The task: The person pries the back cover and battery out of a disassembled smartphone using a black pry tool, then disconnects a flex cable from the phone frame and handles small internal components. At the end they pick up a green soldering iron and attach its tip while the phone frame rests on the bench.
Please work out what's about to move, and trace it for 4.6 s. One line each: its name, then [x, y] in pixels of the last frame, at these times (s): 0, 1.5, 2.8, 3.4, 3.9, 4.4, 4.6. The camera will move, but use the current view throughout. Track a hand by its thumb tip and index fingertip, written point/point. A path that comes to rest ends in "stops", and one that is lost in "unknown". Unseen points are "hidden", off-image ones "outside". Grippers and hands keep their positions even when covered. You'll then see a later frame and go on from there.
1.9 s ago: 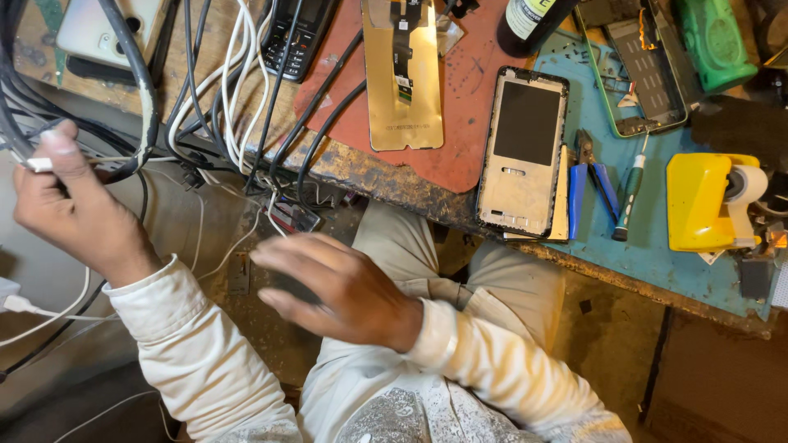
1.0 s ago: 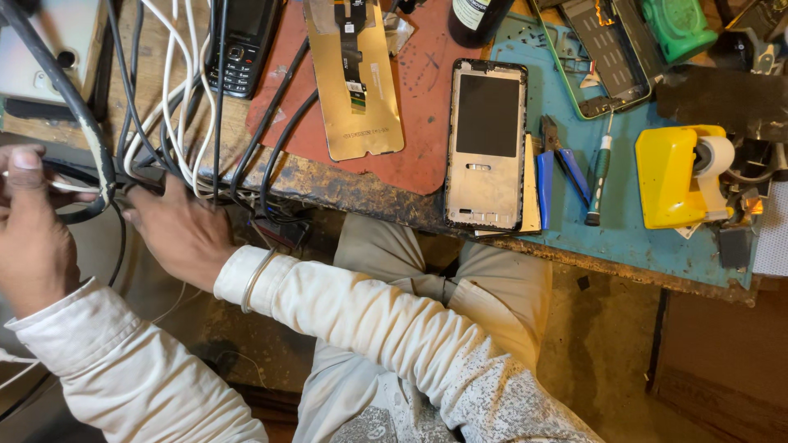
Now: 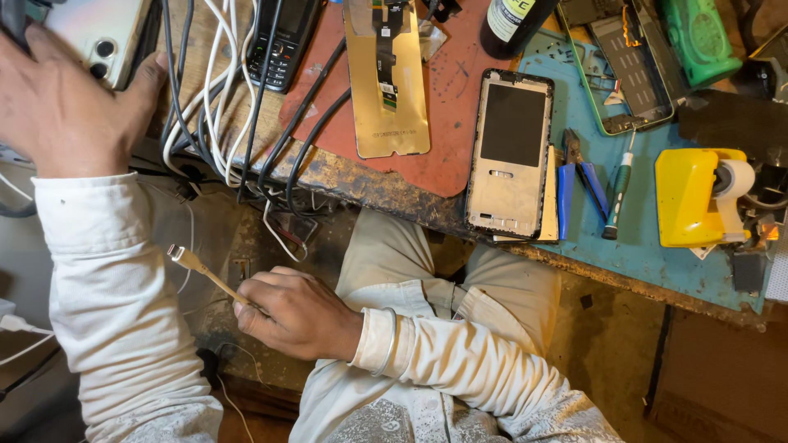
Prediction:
pearl-white smartphone in clear case: hidden [217, 261] [182, 155] [160, 150] [122, 71] hidden hidden
long white phone charging cable: [222, 283] [259, 287] [299, 278] [294, 275] [265, 287] [135, 191] [200, 218]
right hand: [237, 315]/[248, 308] [289, 255]/[299, 187] [314, 216]/[313, 204] [313, 225]/[306, 229] [288, 255]/[290, 224] [358, 292]/[351, 276] [364, 280]/[358, 268]

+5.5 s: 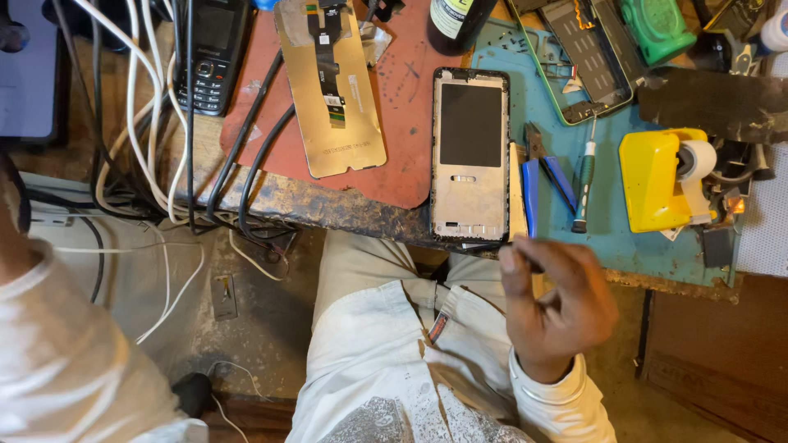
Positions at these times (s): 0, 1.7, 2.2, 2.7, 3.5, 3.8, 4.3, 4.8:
green soldering iron: [653, 28] [653, 28] hidden hidden [589, 257] [542, 287] [551, 281] [566, 268]
thin black power cable: [191, 160] [191, 160] [191, 160] [191, 160] [191, 160] [191, 160] [207, 260] [258, 295]
white USB cable with kinked end: [236, 246] [236, 246] [236, 246] [236, 246] [236, 246] [236, 246] [268, 295] [320, 280]
left hand: [47, 41]/[34, 36] [422, 312]/[413, 308] [327, 268]/[326, 277] [277, 231]/[251, 238] [281, 203]/[282, 196] [269, 248]/[258, 249] [327, 307]/[313, 294] [433, 344]/[430, 309]

